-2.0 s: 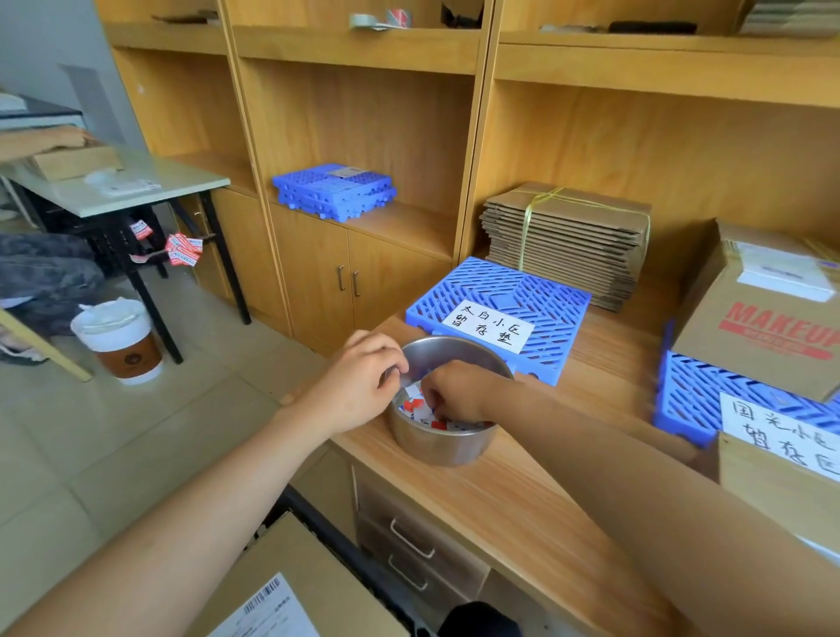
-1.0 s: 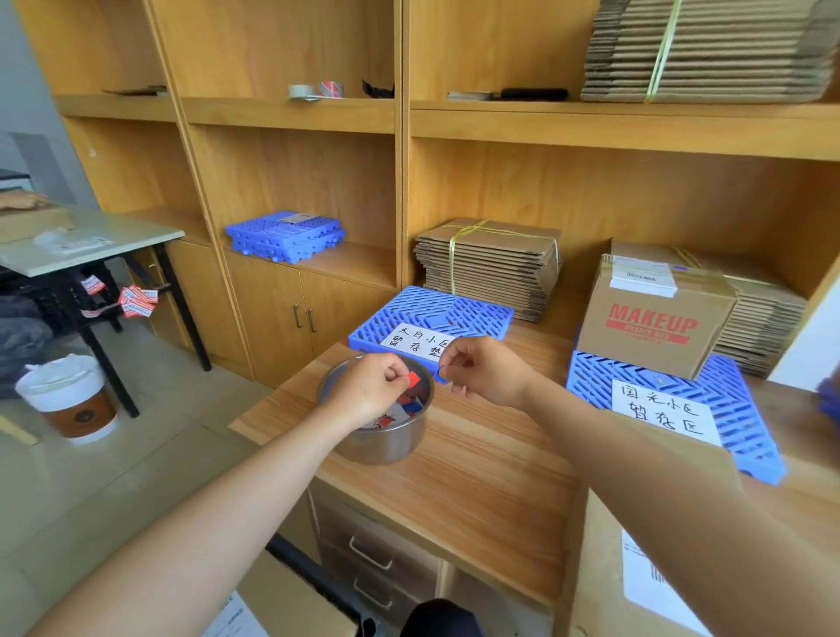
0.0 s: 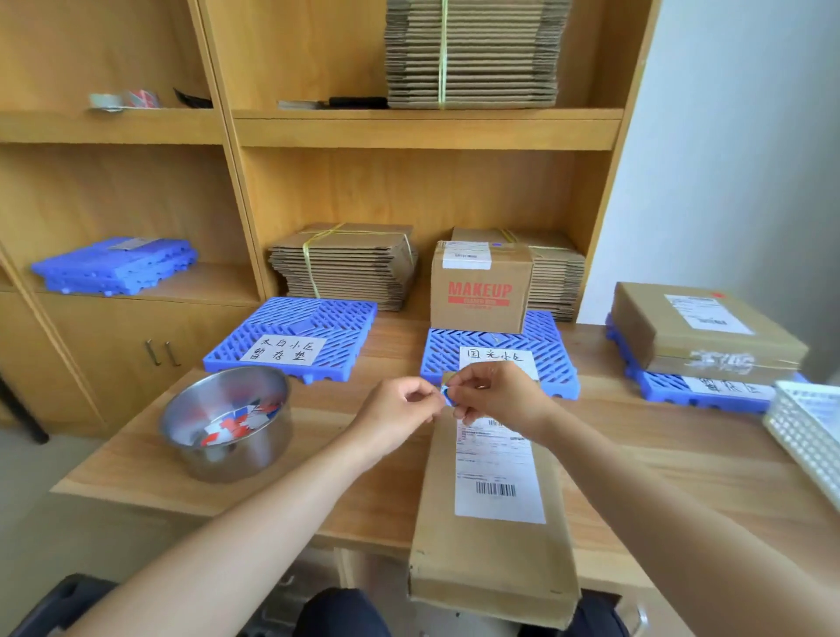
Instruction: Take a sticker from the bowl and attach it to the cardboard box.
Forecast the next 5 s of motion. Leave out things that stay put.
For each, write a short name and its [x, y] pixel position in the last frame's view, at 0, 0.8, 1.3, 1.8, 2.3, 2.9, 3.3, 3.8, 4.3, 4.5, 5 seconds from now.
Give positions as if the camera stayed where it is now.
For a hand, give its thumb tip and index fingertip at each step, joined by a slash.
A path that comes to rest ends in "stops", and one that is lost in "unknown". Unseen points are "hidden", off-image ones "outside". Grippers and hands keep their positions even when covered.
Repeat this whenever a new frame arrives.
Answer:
small blue sticker: [446, 393] [497, 393] [495, 391] [487, 393] [485, 397] [482, 397] [481, 394] stops
left hand: [444, 401]/[442, 411] [490, 394]/[497, 398] [492, 395]/[495, 396] [482, 397]/[481, 400] [481, 400]/[481, 405] [478, 399]/[480, 404] [479, 401]/[478, 404] [478, 400]/[474, 404] [475, 394]/[481, 398] [476, 389]/[480, 395] [473, 386]/[477, 398]
right hand: [454, 394]/[454, 397] [497, 391]/[502, 399] [494, 389]/[505, 399] [489, 390]/[489, 400] [488, 397]/[487, 405] [487, 398]/[488, 408] [487, 400]/[487, 409] [484, 399]/[484, 407] [493, 391]/[492, 402] [493, 393]/[492, 401] [491, 386]/[494, 388]

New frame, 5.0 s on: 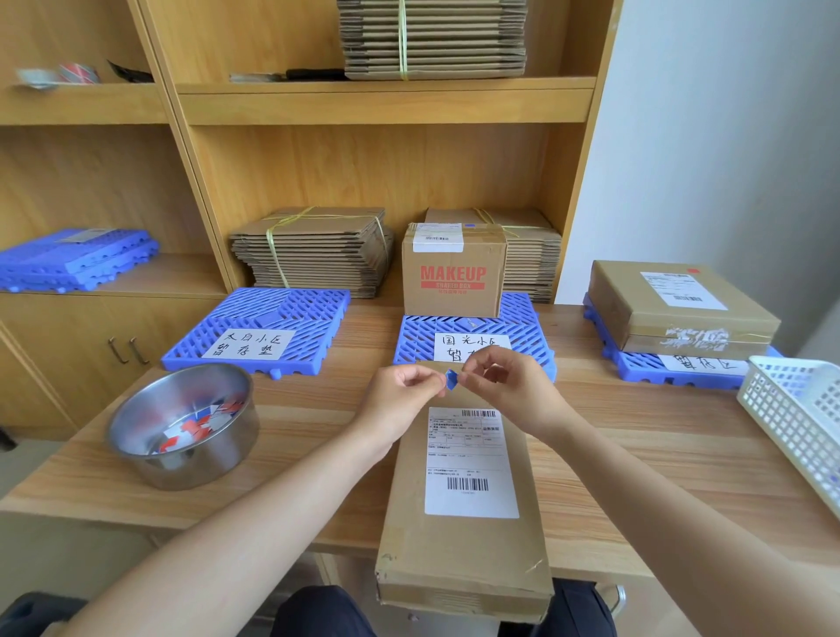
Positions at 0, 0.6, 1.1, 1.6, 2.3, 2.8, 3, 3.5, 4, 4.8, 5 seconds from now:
small blue sticker: [451, 380] [469, 378] [623, 361] outside outside [692, 396] [727, 403] hidden hidden hidden hidden
white sticker backing paper: hidden hidden [598, 367] [680, 386] [806, 415] [646, 392] [682, 395] hidden hidden hidden hidden
left hand: [443, 377]/[447, 389] [463, 374]/[470, 381] [592, 365]/[590, 376] [822, 418]/[805, 429] [832, 416]/[821, 418] [632, 383]/[635, 393] [673, 381]/[672, 392] outside [822, 411]/[830, 417] [456, 370]/[461, 370] [454, 372]/[459, 371]
right hand: [460, 376]/[464, 378] [478, 377]/[477, 382] [646, 359]/[650, 380] outside outside [715, 404]/[717, 412] [745, 409]/[755, 422] outside outside [514, 379]/[513, 383] [500, 377]/[502, 382]

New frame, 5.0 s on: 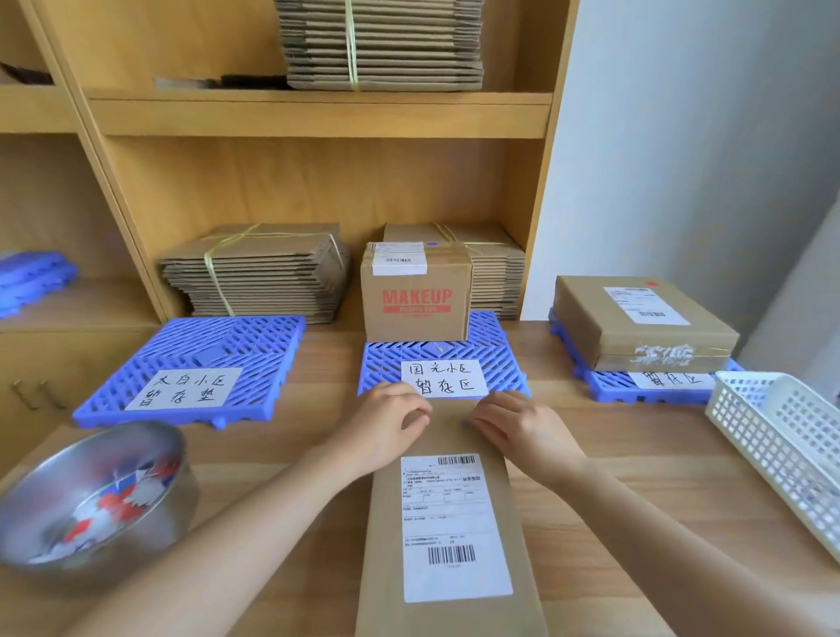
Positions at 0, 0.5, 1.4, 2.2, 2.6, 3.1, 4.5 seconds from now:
left hand: [426, 414]/[431, 411] [444, 421]/[447, 416] [453, 425]/[460, 418] [443, 415]/[440, 389] [439, 419]/[435, 390] [442, 420]/[439, 393] [439, 422]/[435, 397]
right hand: [476, 416]/[478, 420] [481, 421]/[480, 424] [494, 425]/[474, 427] [480, 417]/[498, 380] [472, 415]/[491, 389] [485, 421]/[499, 391] [488, 420]/[502, 447]

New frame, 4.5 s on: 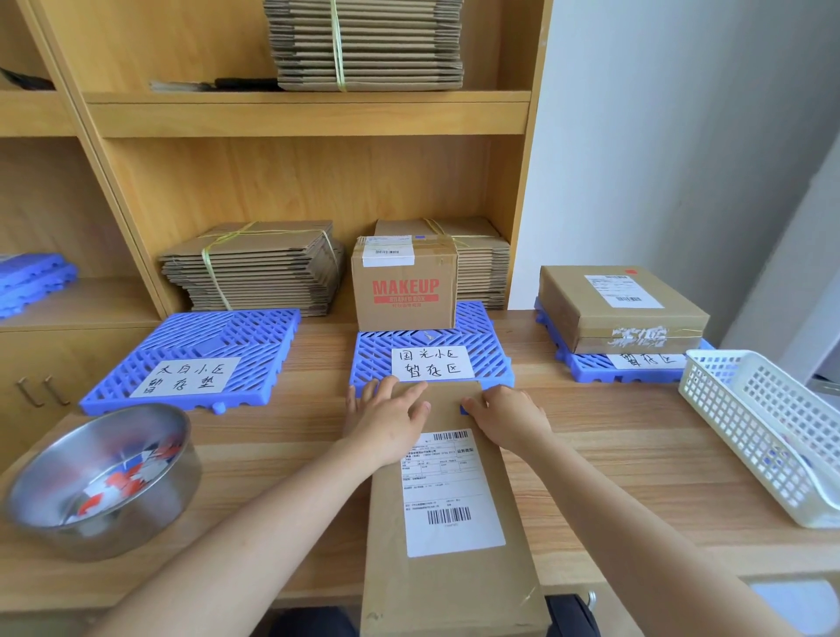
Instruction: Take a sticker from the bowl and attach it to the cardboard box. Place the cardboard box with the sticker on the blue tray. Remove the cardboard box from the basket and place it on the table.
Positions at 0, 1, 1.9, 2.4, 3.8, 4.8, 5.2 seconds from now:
long cardboard box with shipping label: [449, 500] [449, 476] [437, 381] [428, 349] [423, 420] stops
left hand: [425, 400]/[422, 378] [405, 476]/[367, 425] [399, 423]/[393, 361] [398, 387]/[395, 341] [168, 455]/[160, 472] outside outside
right hand: [471, 397]/[485, 422] [492, 560]/[489, 449] [493, 414]/[482, 362] [477, 383]/[466, 345] [294, 410]/[285, 414] outside outside

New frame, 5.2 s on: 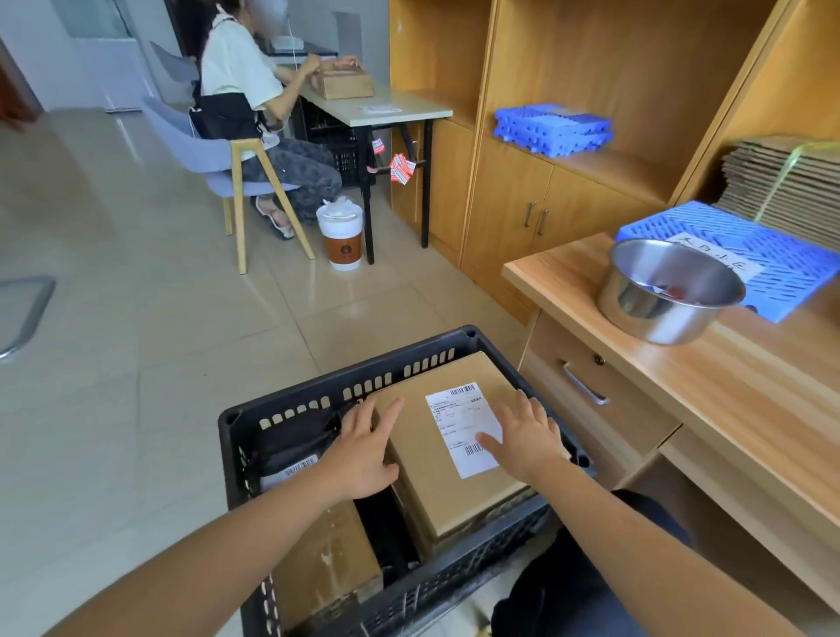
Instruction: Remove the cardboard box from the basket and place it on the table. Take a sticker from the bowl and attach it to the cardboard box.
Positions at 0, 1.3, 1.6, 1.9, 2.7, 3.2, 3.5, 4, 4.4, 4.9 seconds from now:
squarish cardboard box with shipping label: [457, 444] [437, 429] [436, 430] [436, 422] [474, 293] [783, 277] outside outside outside outside
left hand: [397, 466]/[398, 396] [442, 523]/[429, 435] [440, 513]/[438, 438] [444, 500]/[438, 433] [479, 406]/[475, 326] outside outside outside outside [746, 265]/[735, 264]
right hand: [480, 432]/[497, 398] [470, 502]/[467, 424] [476, 507]/[462, 428] [477, 491]/[465, 425] [532, 395]/[527, 316] outside outside outside outside [837, 285]/outside

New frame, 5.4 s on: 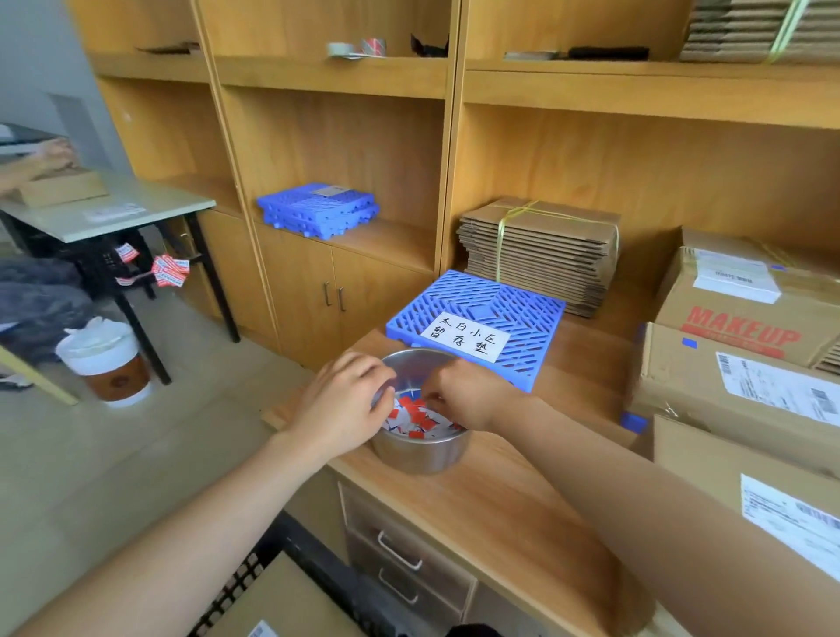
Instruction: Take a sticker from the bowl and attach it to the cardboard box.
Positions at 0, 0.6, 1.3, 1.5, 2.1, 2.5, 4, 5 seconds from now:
right hand: [436, 399]/[440, 410] [419, 412]/[420, 411] [407, 414]/[397, 401] [396, 425]/[388, 420] [415, 395]/[410, 403] [435, 398]/[425, 402] [419, 406]/[417, 403] [418, 403]/[400, 399]

